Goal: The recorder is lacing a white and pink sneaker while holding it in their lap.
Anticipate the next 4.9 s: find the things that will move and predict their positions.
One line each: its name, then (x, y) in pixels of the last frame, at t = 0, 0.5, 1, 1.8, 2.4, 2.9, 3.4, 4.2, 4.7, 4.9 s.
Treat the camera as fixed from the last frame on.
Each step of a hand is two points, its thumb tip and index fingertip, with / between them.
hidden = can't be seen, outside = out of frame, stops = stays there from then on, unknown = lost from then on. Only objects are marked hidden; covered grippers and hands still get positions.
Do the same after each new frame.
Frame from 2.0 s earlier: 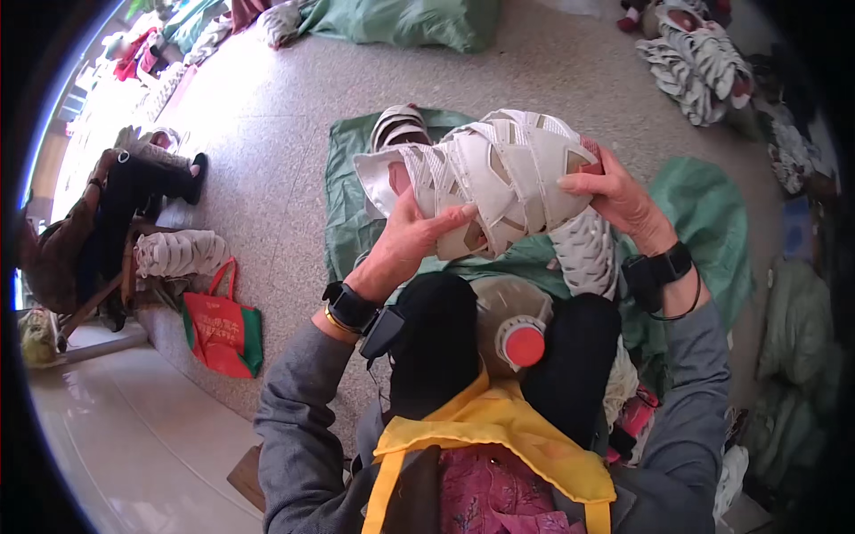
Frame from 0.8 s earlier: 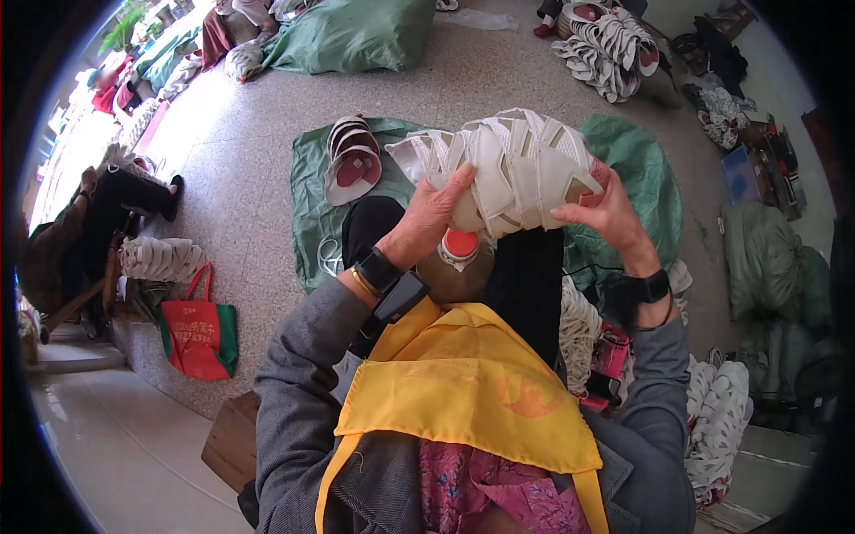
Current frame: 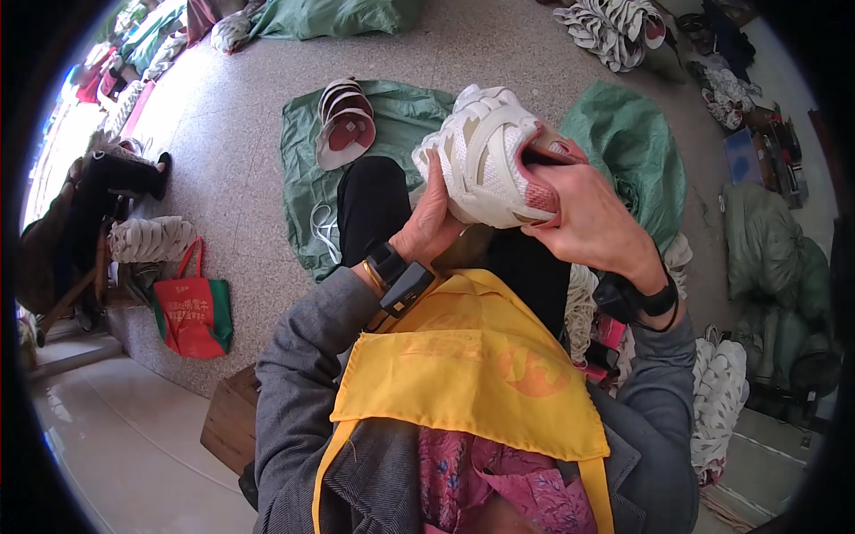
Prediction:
stack of white and pink sneaker uppers: (489, 158) (467, 190) (478, 189) (472, 194) (477, 203) (473, 202) (474, 203) (472, 205) (464, 206) (463, 206)
left hand: (429, 149)/(476, 145) (430, 211)/(443, 213) (453, 212)/(430, 183) (455, 231)/(437, 193) (444, 223)/(442, 193) (436, 221)/(443, 201) (439, 221)/(449, 203) (427, 223)/(441, 203) (425, 215)/(432, 201) (422, 215)/(430, 199)
right hand: (527, 218)/(519, 179) (507, 241)/(494, 223) (471, 261)/(470, 251) (460, 264)/(460, 248) (514, 247)/(526, 229) (505, 239)/(516, 219) (505, 232)/(506, 217) (511, 242)/(525, 216) (659, 302)/(662, 295) (592, 289)/(595, 281)

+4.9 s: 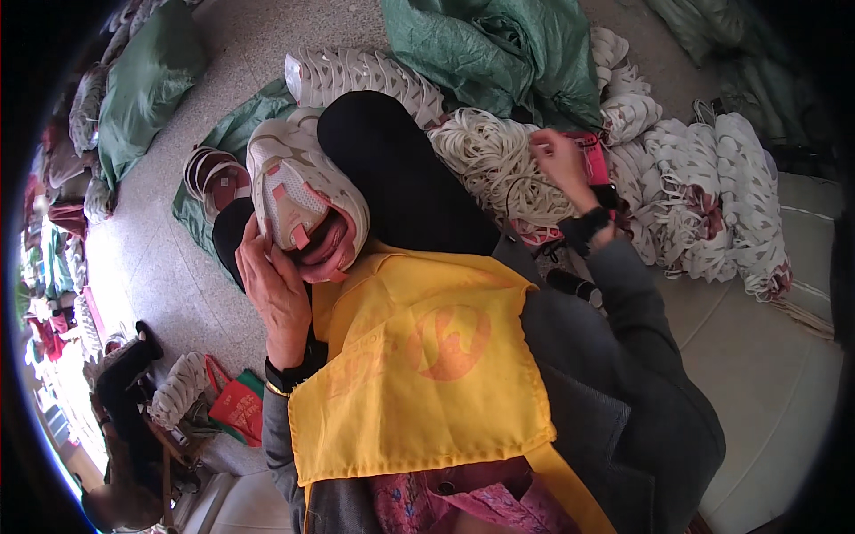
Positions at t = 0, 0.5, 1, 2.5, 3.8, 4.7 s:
stack of white and pink sneaker uppers: (305, 198) (302, 206) (304, 207) (287, 198) (297, 198) (297, 198)
white flat shoelace: hidden hidden hidden (302, 123) (405, 105) (326, 181)
left hand: (273, 245)/(266, 228) (271, 255)/(264, 234) (272, 258)/(267, 237) (239, 231)/(233, 207) (215, 209)/(249, 215) (292, 206)/(301, 222)
right hand: (532, 144)/(532, 134) (473, 165)/(471, 154) (475, 162)/(477, 159) (307, 122)/(315, 120) (575, 51)/(572, 54) (321, 155)/(303, 150)

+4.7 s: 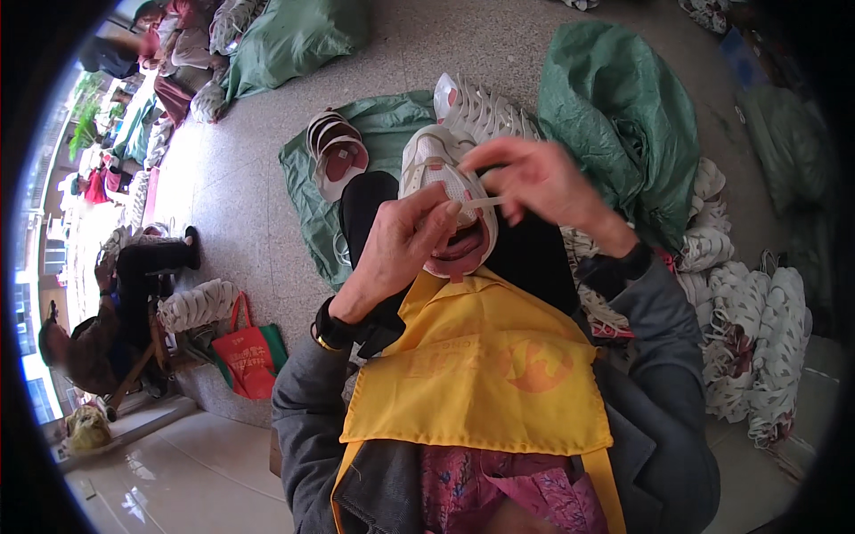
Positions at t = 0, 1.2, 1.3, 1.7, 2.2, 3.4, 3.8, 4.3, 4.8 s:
stack of white and pink sneaker uppers: (448, 200) (445, 209) (446, 211) (444, 210) (446, 212) stops
white flat shoelace: (484, 202) (510, 212) (510, 214) (477, 239) (470, 190) (465, 179) stops
left hand: (450, 206)/(445, 223) (423, 236)/(420, 227) (425, 239)/(422, 230) (423, 232)/(413, 235) (428, 197)/(407, 198) (434, 183)/(417, 181) (434, 181)/(414, 186) stops
right hand: (489, 180)/(472, 167) (489, 250)/(481, 244) (491, 252)/(483, 247) (488, 233)/(487, 229) (470, 191)/(479, 187) (459, 179)/(463, 175) stops

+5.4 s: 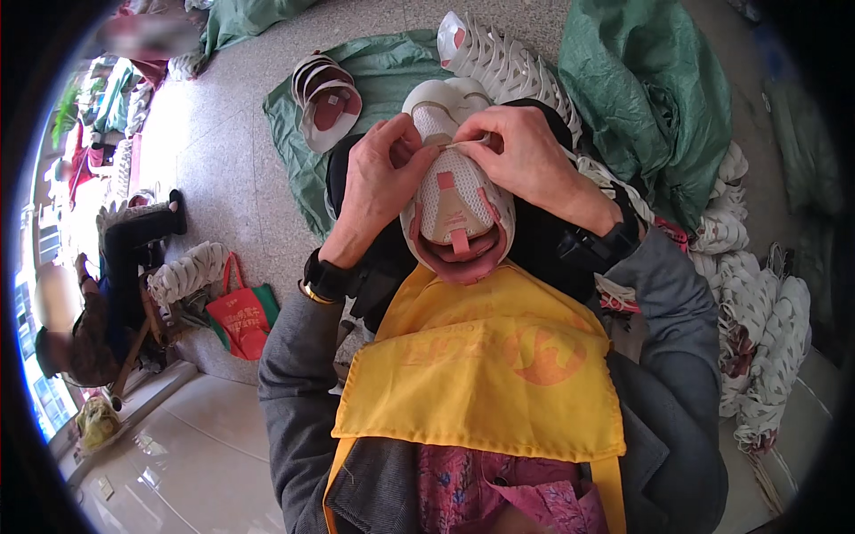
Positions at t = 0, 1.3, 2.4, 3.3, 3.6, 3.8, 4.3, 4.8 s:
white flat shoelace: (468, 143) (435, 141) (449, 146) (445, 146) (445, 146) (443, 147) (443, 141) (452, 135)
left hand: (432, 147)/(416, 147) (425, 156)/(416, 148) (401, 154)/(394, 142) (393, 169)/(390, 148) (391, 159)/(388, 154) (358, 165)/(355, 160) (199, 245)/(199, 246) (208, 255)/(206, 257)
right hand: (466, 144)/(472, 141) (453, 139)/(451, 129) (490, 145)/(481, 132) (498, 143)/(489, 136) (499, 147)/(495, 143) (524, 146)/(522, 140) (638, 155)/(630, 149) (723, 200)/(718, 192)

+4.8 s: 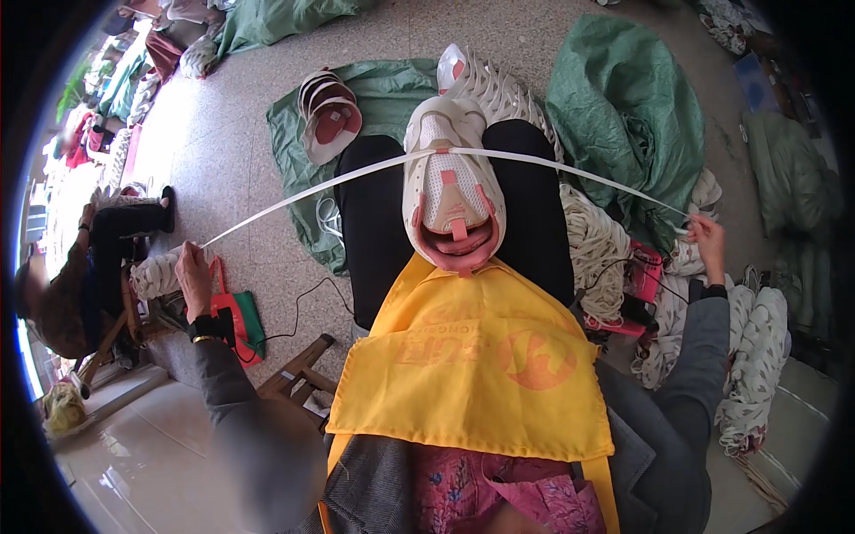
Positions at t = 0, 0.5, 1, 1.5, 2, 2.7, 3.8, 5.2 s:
left hand: (197, 248)/(194, 250) (173, 266)/(171, 267) (170, 271)/(168, 271) (142, 266)/(140, 267) (126, 260)/(124, 262) (103, 260)/(101, 261) (395, 181)/(390, 180) (412, 146)/(409, 150)
right hand: (694, 220)/(689, 213) (721, 227)/(717, 219) (734, 250)/(733, 244) (729, 248)/(727, 250) (743, 227)/(742, 229) (758, 201)/(755, 203) (490, 146)/(488, 141) (465, 148)/(471, 146)

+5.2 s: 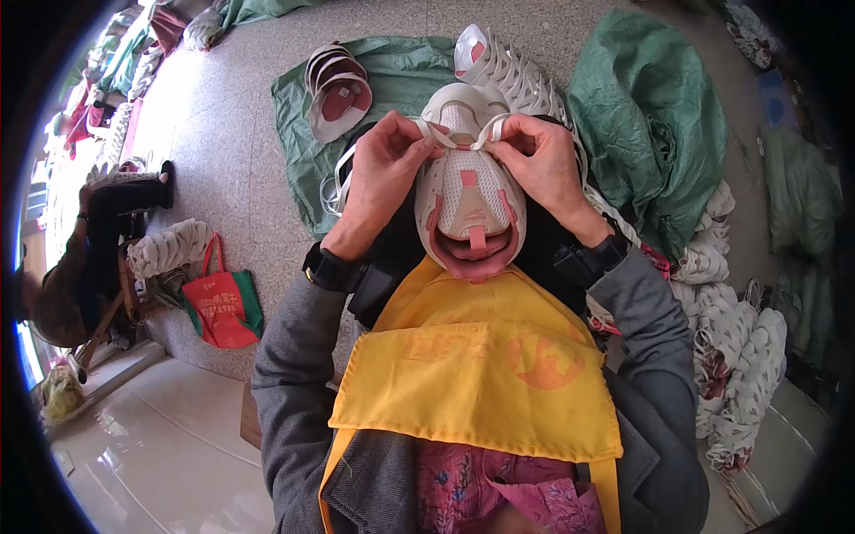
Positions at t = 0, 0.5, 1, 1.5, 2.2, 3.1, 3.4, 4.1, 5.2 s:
white flat shoelace: (464, 146) (464, 146) (464, 145) (465, 145) (466, 143) (478, 147) (485, 148) (490, 148) (464, 146)
left hand: (430, 136)/(426, 140) (435, 144)/(426, 140) (436, 145)/(422, 140) (437, 146)/(426, 145) (448, 150)/(423, 150) (473, 154)/(458, 144) (480, 155)/(467, 144) (480, 156)/(479, 138) (444, 181)/(417, 163)
right hand: (487, 142)/(493, 140) (486, 143)/(492, 139) (485, 143)/(492, 139) (480, 141)/(491, 137) (487, 165)/(493, 140) (489, 154)/(491, 136) (500, 148)/(487, 133) (495, 151)/(487, 137) (463, 137)/(460, 139)

